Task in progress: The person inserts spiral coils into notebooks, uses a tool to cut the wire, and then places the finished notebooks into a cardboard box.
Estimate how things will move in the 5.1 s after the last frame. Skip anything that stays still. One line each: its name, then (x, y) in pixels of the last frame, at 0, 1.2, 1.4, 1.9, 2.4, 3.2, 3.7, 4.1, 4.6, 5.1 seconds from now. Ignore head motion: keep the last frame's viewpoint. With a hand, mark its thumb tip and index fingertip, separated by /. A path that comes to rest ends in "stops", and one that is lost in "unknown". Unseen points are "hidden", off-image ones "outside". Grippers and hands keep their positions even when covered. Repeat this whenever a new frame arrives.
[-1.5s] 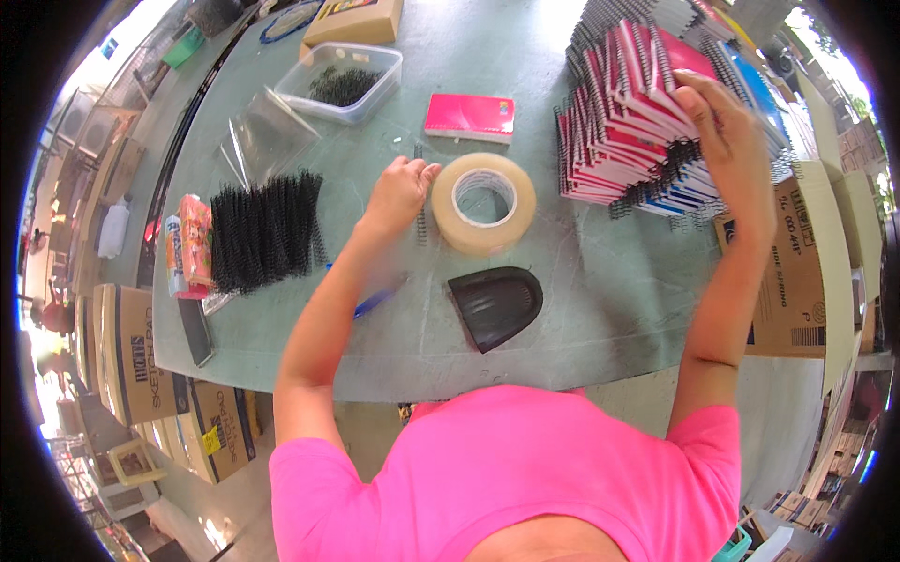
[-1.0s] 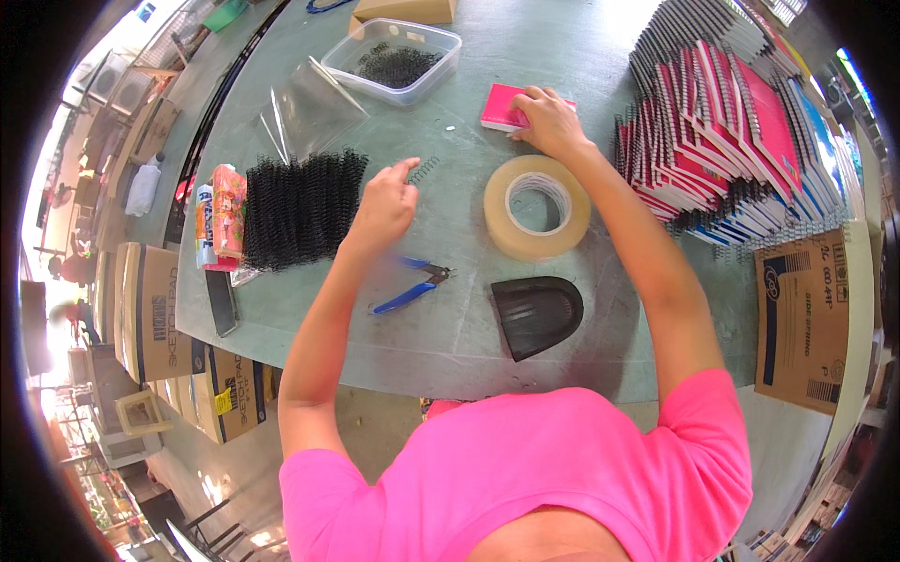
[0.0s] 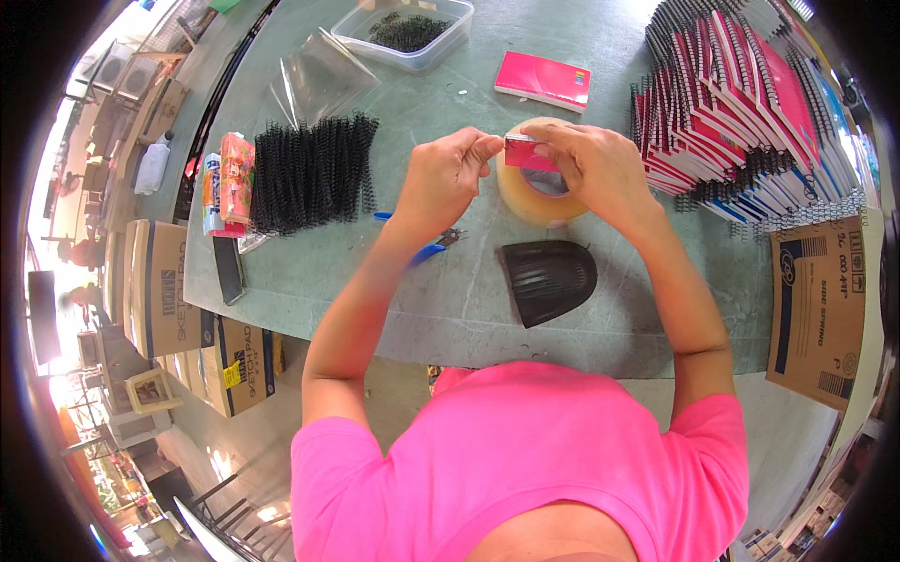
black rubber pad tool: (548, 280) (465, 127) (483, 150) (488, 129) (534, 204) (540, 127) (573, 133) (566, 220) (557, 261) (550, 274)
small pink notebook: (551, 153) (563, 146) (564, 152) (563, 154) (569, 158) (579, 161) (593, 174) (557, 159) (542, 160) (567, 184)
black spiral coil: (471, 157) (463, 135) (462, 136) (459, 139) (457, 142) hidden hidden (519, 140) (522, 132) (538, 140)
left hand: (501, 146)/(492, 156) (473, 162)/(467, 111) (469, 164)/(480, 122) (467, 105)/(473, 68) (522, 163)/(530, 134) (542, 105)/(546, 68) (558, 106)/(569, 78) (566, 194)/(584, 175) (567, 235)/(573, 211) (573, 171)/(571, 142)
right hand: (546, 151)/(530, 132) (588, 137)/(584, 131) (585, 140)/(582, 139) (582, 146)/(582, 142) (580, 155)/(574, 140) (588, 157)/(584, 142) (584, 170)/(574, 148) (586, 174)/(573, 152) (580, 177)/(566, 154) (603, 177)/(604, 159)

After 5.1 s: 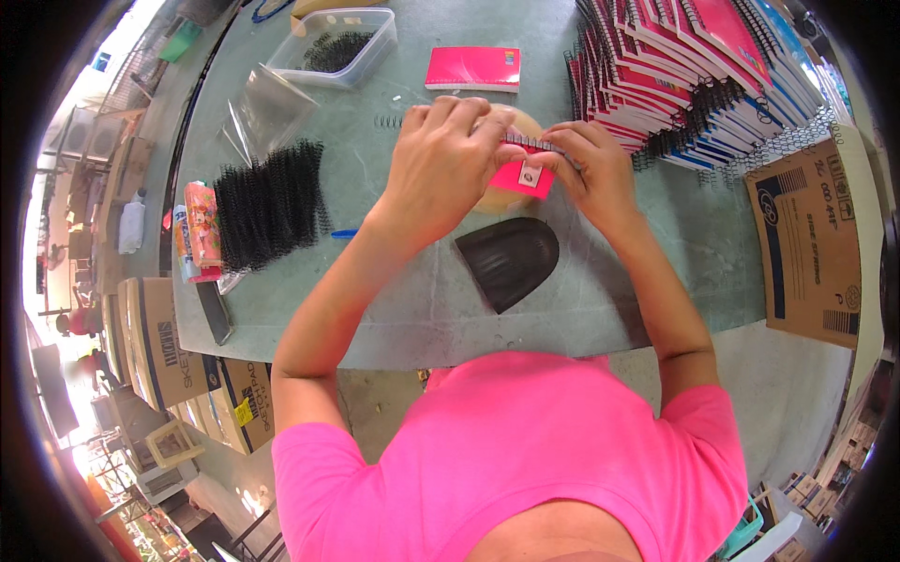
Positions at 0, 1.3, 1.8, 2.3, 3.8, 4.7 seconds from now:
small pink notebook: (506, 166) (516, 163) (493, 156) (481, 153) outside outside
small pink notebook: (474, 66) (474, 66) (474, 66) (474, 66) (474, 66) (497, 71)
black spiral coil: (467, 129) (473, 140) (468, 139) (470, 135) outside hidden
left hand: (506, 152)/(499, 123) (521, 155)/(524, 129) (543, 161)/(557, 143) (547, 170)/(553, 156) outside (457, 83)/(472, 58)
right hand: (543, 152)/(541, 133) (543, 163)/(534, 149) (543, 163)/(533, 161) (546, 171)/(542, 163) (733, 49)/(730, 23) (517, 86)/(509, 59)

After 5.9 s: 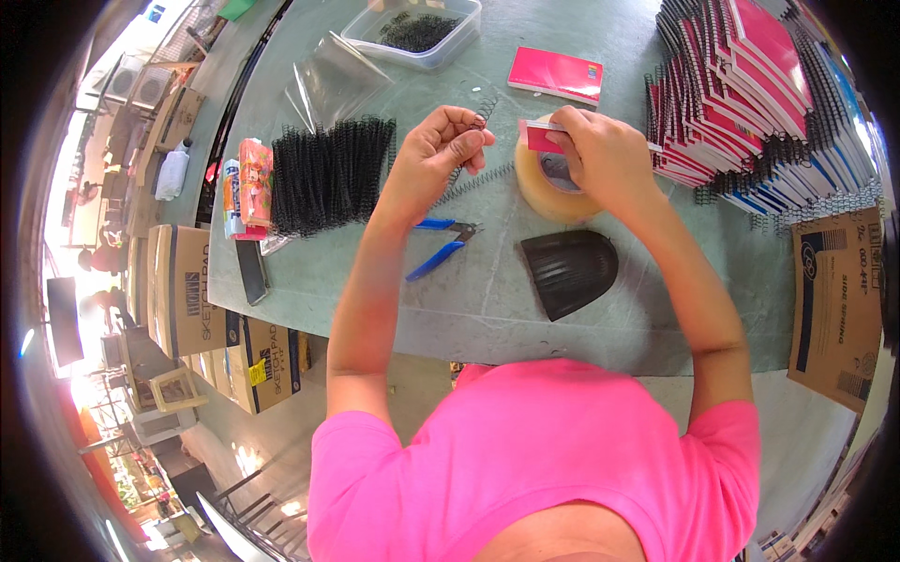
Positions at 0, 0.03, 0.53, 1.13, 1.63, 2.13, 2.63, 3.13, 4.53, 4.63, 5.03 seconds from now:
black rubber pad tool: (568, 271) (568, 271) (568, 271) (568, 271) (568, 271) (568, 271) (511, 162) (535, 148) (565, 254) (572, 265) (572, 265)
small pink notebook: (570, 140) (570, 140) (568, 144) (570, 147) (573, 148) (570, 147) (572, 144) (582, 155) stops
black spiral coil: (471, 140) (469, 145) (477, 153) (481, 165) (480, 141) (469, 137) (468, 124) hidden (516, 138) stops
left hand: (472, 125)/(485, 116) (474, 124)/(488, 114) (503, 144)/(504, 140) (508, 143)/(523, 137) (500, 144)/(496, 123) (516, 143)/(501, 115) (493, 167)/(487, 131) (527, 148)/(540, 121) (580, 169)/(589, 145) (571, 152)/(575, 136) (572, 148)/(565, 131)
right hand: (558, 135)/(553, 119) (558, 137)/(553, 121) (550, 135)/(540, 123) (551, 143)/(549, 136) (530, 146)/(535, 128) (532, 132)/(539, 120) (591, 141)/(586, 127) (592, 152)/(591, 142) (598, 162)/(593, 142) stops

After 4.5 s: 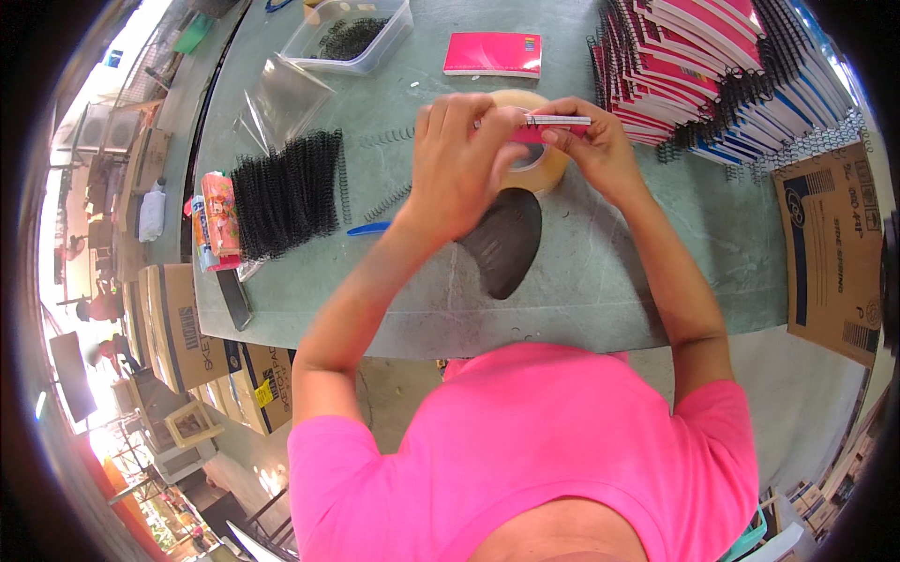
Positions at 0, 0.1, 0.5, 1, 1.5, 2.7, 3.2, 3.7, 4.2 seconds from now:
black rubber pad tool: (503, 242) (512, 253) (512, 253) (512, 253) (517, 244) (526, 248) (514, 264) stops
small pink notebook: (527, 129) (520, 132) (519, 130) (517, 135) (505, 131) (501, 131) (514, 136) (501, 141) (496, 131)
black spiral coil: (443, 129) (449, 125) (445, 121) (436, 118) (434, 115) (480, 100) (484, 107) (480, 121) (471, 118)
left hand: (518, 147)/(520, 120) (505, 131)/(505, 114) (506, 127)/(495, 111) (524, 115)/(509, 109) (541, 251)/(561, 233) (539, 212)/(546, 190) (543, 135)/(542, 103) (565, 148)/(569, 129) (551, 152)/(565, 134)
right hand: (539, 136)/(530, 116) (535, 139)/(526, 117) (534, 138)/(523, 115) (535, 137)/(523, 114) (545, 126)/(531, 110) (564, 126)/(540, 103) (563, 140)/(557, 126) (568, 143)/(557, 142) (577, 148)/(577, 136)

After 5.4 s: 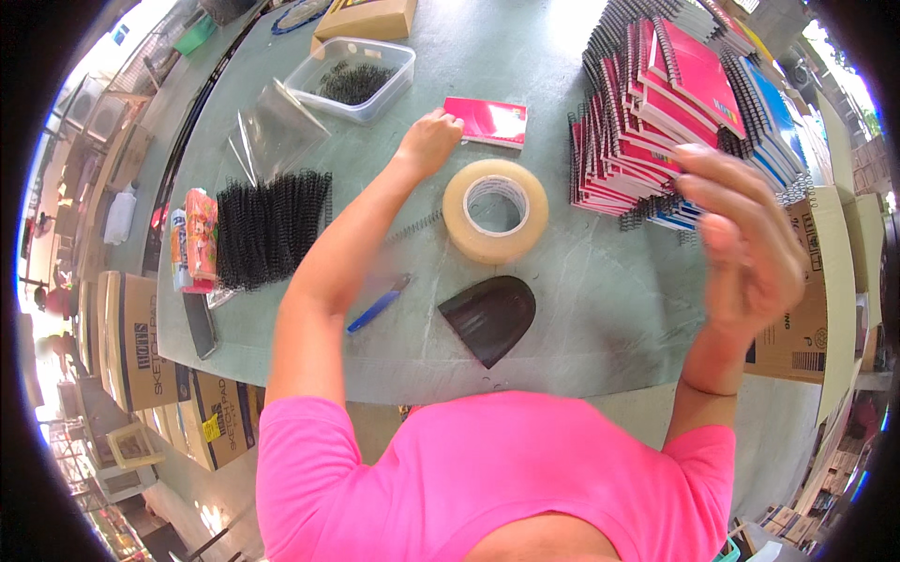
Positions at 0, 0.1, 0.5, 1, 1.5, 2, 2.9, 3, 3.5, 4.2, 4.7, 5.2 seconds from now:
black rubber pad tool: (489, 318) (489, 318) (489, 318) (489, 318) (489, 318) (489, 318) (489, 318) (489, 318) (391, 179) (453, 211) (485, 203) (499, 315)
small pink notebook: (485, 119) (468, 123) (495, 142) (485, 193) (486, 188) (485, 192) (485, 186) (483, 186) (490, 200) (502, 196) (519, 200) (480, 197)
black spiral coil: (411, 229) (411, 229) (411, 229) (393, 221) (395, 216) (393, 209) (383, 204) (391, 191) (421, 182) hidden hidden (467, 183)
left hand: (444, 140)/(452, 129) (426, 148)/(434, 138) (394, 153)/(400, 134) (419, 208)/(427, 179) (432, 196)/(420, 189) (421, 210)/(413, 195) (458, 228)/(452, 208) (477, 293)/(477, 273) (373, 173)/(365, 127) (445, 196)/(455, 168) (475, 183)/(486, 153) (513, 291)/(522, 265)
right hand: (689, 198)/(688, 178) (560, 193)/(560, 174) (518, 125)/(507, 112) (470, 182)/(467, 169) (476, 191)/(448, 171) (471, 193)/(450, 178) (453, 176)/(452, 165) (474, 177)/(471, 163) (509, 181)/(503, 171) (514, 189)/(506, 176) (516, 204)/(509, 182) (513, 204)/(499, 186)

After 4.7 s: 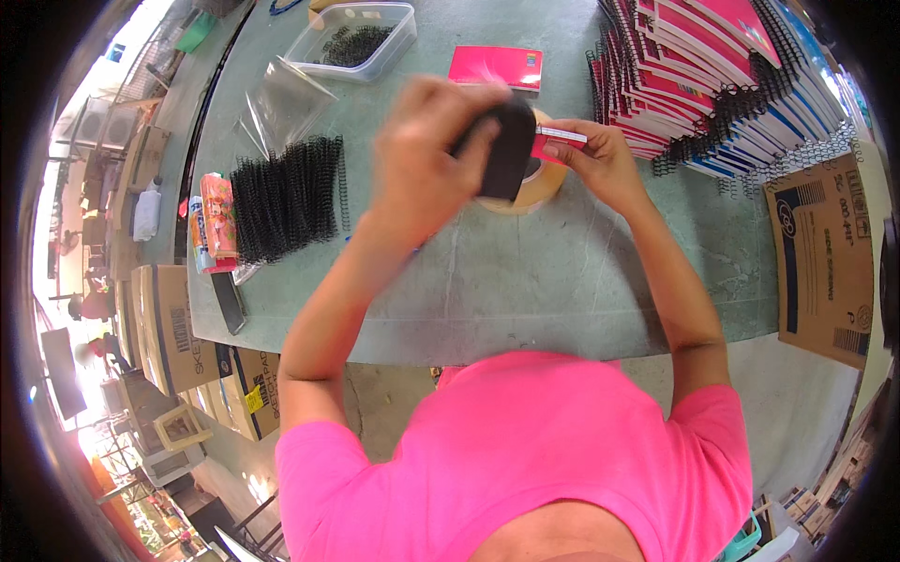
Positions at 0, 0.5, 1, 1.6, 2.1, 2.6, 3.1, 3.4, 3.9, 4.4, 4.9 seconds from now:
black rubber pad tool: (498, 146) (527, 269) (524, 261) stops
small pink notebook: (546, 145) (502, 143) (524, 148) (502, 147) outside (732, 6) stops
small pink notebook: (496, 66) (496, 66) (496, 66) (496, 66) (496, 66) (496, 66) (504, 71) (502, 78) (507, 75) (503, 127) (511, 136)
black spiral coil: hidden (481, 128) (495, 135) (483, 135) outside outside stops
black spiral coil: hidden hidden hidden hidden hidden hidden hidden hidden (341, 165) (385, 145) (423, 153)
left hand: (488, 126)/(494, 92) (542, 243)/(550, 215) (532, 141)/(531, 114) (560, 158)/(568, 140) outside outside (457, 93)/(467, 83) (453, 104)/(465, 95) (359, 107)/(348, 112) (385, 150)/(381, 124) (442, 143)/(443, 137)
right hand: (542, 149)/(533, 126) (536, 149)/(521, 130) (554, 155)/(542, 146) (555, 162)/(550, 154) (609, 130)/(595, 86) (637, 172)/(628, 163) (606, 192)/(601, 183) (527, 132)/(520, 119) (514, 70)/(518, 60) (495, 119)/(496, 108) (489, 132)/(486, 123)

